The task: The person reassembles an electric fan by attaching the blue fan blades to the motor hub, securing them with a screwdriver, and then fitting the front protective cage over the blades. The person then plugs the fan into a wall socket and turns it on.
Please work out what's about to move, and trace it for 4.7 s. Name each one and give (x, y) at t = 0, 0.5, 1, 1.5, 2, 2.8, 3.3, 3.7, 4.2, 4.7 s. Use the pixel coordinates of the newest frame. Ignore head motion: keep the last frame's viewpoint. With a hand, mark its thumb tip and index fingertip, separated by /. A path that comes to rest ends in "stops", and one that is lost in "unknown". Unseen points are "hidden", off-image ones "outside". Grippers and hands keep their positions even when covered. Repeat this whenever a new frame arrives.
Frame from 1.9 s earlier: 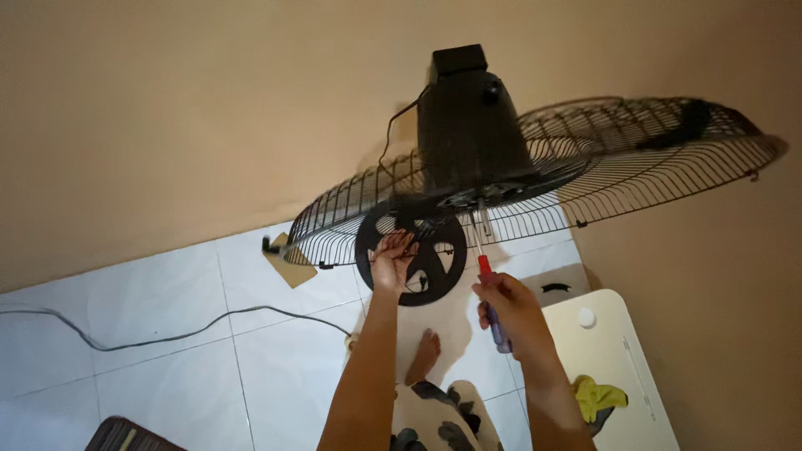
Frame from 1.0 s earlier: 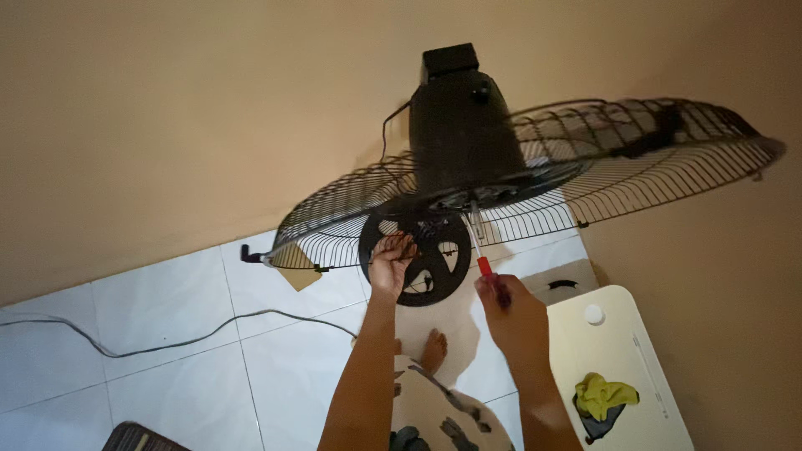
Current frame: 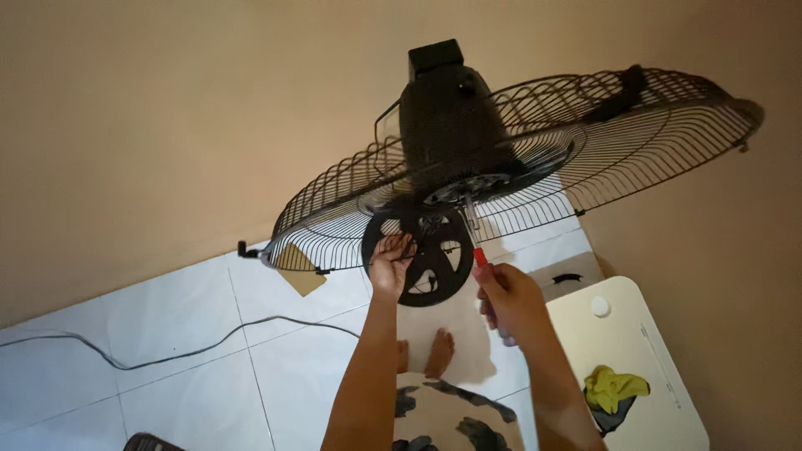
screwdriver with purple and red handle: (484, 269) (485, 251) (468, 271) (484, 297) (454, 254) outside outside outside outside outside
left hand: (399, 247)/(396, 232) (399, 246)/(394, 231) (402, 247)/(400, 232) (401, 245)/(399, 231) (425, 240)/(440, 235) outside outside outside outside outside
right hand: (482, 268)/(480, 285) (479, 250)/(491, 268) (482, 254)/(464, 281) (483, 287)/(476, 291) (450, 251)/(456, 211) outside outside outside outside outside

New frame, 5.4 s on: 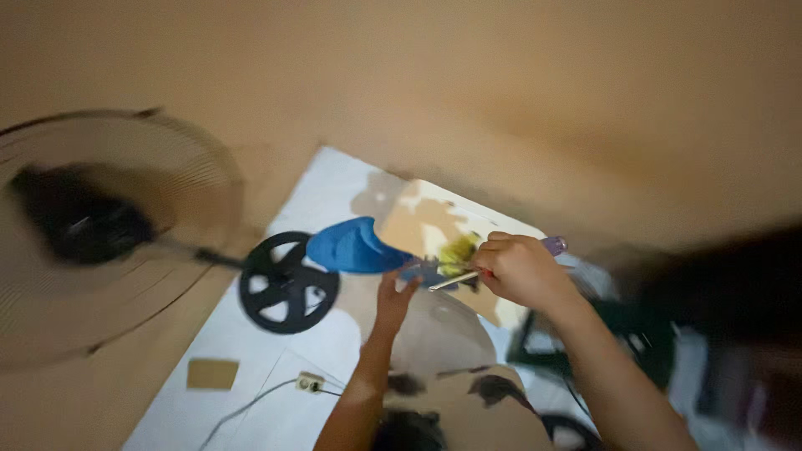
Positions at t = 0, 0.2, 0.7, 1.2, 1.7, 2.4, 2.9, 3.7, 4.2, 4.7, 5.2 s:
screwdriver with purple and red handle: (491, 271) (421, 255) (290, 223) (253, 156) (219, 164) (278, 155) (287, 168) (275, 158) (274, 153) (238, 125) (235, 118)
blue three-blade fan propeller: (411, 264) (321, 288) (185, 273) (130, 271) (96, 278) (26, 188) outside outside outside outside (49, 136)
left hand: (422, 283)/(412, 267) (376, 282)/(371, 263) (266, 267)/(262, 260) (220, 279)/(210, 278) (214, 286)/(202, 279) (204, 232)/(200, 223) (212, 215)/(210, 202) (202, 207)/(205, 191) (206, 204)/(208, 191) (200, 218)/(187, 220) (214, 205)/(199, 192)
right hand: (481, 276)/(479, 272) (415, 261)/(417, 262) (257, 252)/(248, 240) (234, 173)/(241, 171) (193, 180)/(205, 183) (264, 182)/(260, 177) (276, 176)/(258, 161) (260, 156)/(247, 151) (259, 150)/(249, 147) (222, 123)/(208, 118) (216, 121)/(202, 112)

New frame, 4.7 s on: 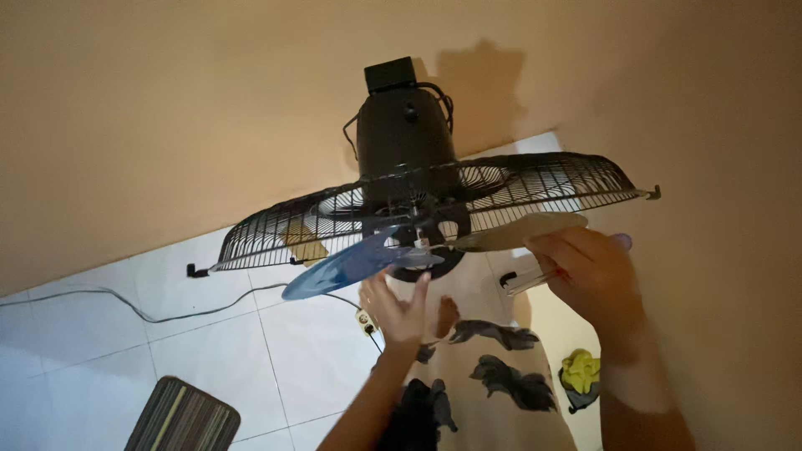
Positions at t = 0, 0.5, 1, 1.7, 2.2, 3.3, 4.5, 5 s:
screwdriver with purple and red handle: (564, 272) (572, 270) (570, 263) (567, 251) (568, 254) (482, 210) (442, 207) (438, 211)
blue three-blade fan propeller: (422, 247) (426, 239) (427, 236) (424, 237) (427, 237) (427, 224) (418, 219) (414, 224)
left hand: (420, 271)/(402, 259) (424, 243)/(418, 223) (423, 242)/(418, 220) (429, 239)/(418, 218) (422, 249)/(412, 225) (432, 233)/(427, 223) (424, 227)/(423, 219) (424, 225)/(425, 218)
right hand: (539, 246)/(536, 242) (540, 247)/(540, 241) (538, 237)/(541, 230) (532, 230)/(530, 223) (534, 232)/(536, 228) (496, 238)/(498, 227) (470, 224)/(442, 203) (391, 233)/(405, 211)

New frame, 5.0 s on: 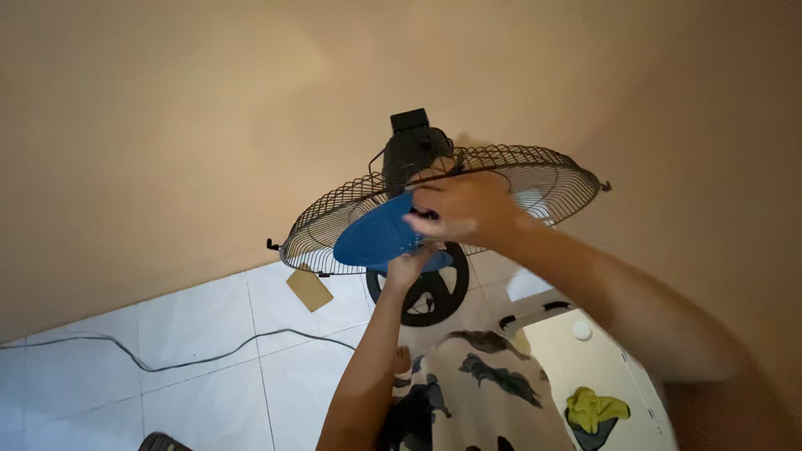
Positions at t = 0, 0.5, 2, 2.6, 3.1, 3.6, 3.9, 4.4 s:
left hand: (435, 244)/(436, 238) (438, 242)/(432, 237) (433, 246)/(436, 236) (425, 245)/(431, 239) (433, 257)/(432, 244) (443, 253)/(444, 248) (446, 252)/(442, 238) (414, 238)/(434, 228)
right hand: (417, 224)/(428, 209) (460, 212)/(443, 186) (419, 196)/(424, 205) (439, 229)/(448, 224) (439, 202)/(448, 221) (439, 234)/(437, 219) (428, 222)/(439, 225) (453, 206)/(453, 191)

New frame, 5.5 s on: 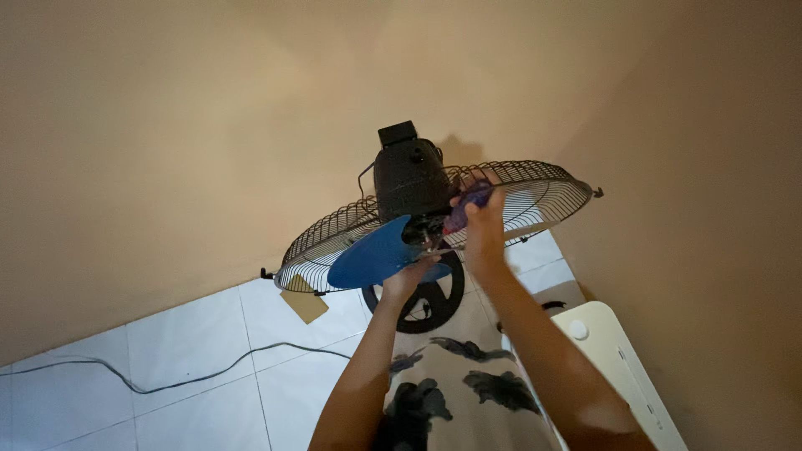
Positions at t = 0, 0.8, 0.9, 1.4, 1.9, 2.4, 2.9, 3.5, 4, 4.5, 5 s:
screwdriver with purple and red handle: (461, 214) (459, 208) (465, 211) (479, 227) (527, 272) (450, 278) (452, 265) (462, 260) (453, 266) (517, 343) outside
blue three-blade fan propeller: (429, 251) (428, 251) (430, 250) (425, 250) (423, 247) (422, 245) (419, 247) (414, 249) (415, 250) (374, 273) (374, 273)
left hand: (436, 257)/(428, 248) (430, 259)/(430, 246) (430, 257)/(426, 247) (429, 257)/(421, 246) (407, 250)/(417, 243) (425, 252)/(423, 246) (419, 257)/(411, 240) (428, 280)/(425, 272) (423, 265)/(416, 262) (483, 356)/(482, 352) outside
right hand: (467, 196)/(478, 170) (437, 210)/(439, 208) (447, 202)/(455, 219) (464, 208)/(472, 207) (507, 266)/(512, 280) (438, 288)/(447, 256) (434, 271)/(442, 250) (441, 266)/(446, 245) (440, 269)/(446, 250) (524, 330)/(515, 326) outside

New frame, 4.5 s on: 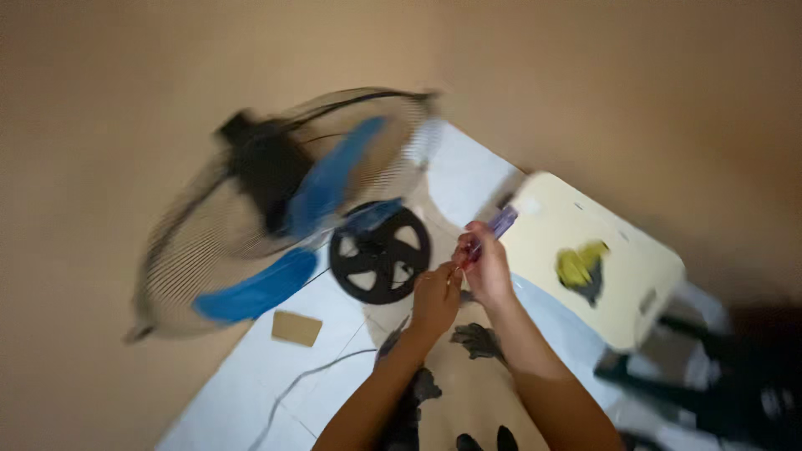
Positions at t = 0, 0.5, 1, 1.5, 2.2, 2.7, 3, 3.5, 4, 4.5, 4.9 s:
screwdriver with purple and red handle: (479, 244) (630, 335) (606, 342) (603, 328) (538, 311) stops
round black wire front fan cage: hidden (796, 393) (796, 393) (796, 393) (688, 370) (671, 365) (619, 346) (510, 278) (456, 376) (346, 437) (271, 450)
left hand: (457, 274)/(455, 270) (603, 351)/(601, 360) (597, 350)/(590, 346) (597, 351)/(589, 350) (580, 356)/(578, 353) (565, 346)/(568, 339) (513, 357)/(517, 352) (440, 338)/(443, 330) (487, 413)/(487, 382) (269, 409)/(297, 394) outside/(222, 446)
right hand: (478, 229)/(469, 230) (619, 333)/(609, 336) (598, 342)/(596, 344) (598, 333)/(608, 336) (666, 410)/(687, 412) outside outside (645, 301)/(645, 310) (492, 277)/(504, 270) (403, 210)/(410, 187) (408, 159)/(394, 152)

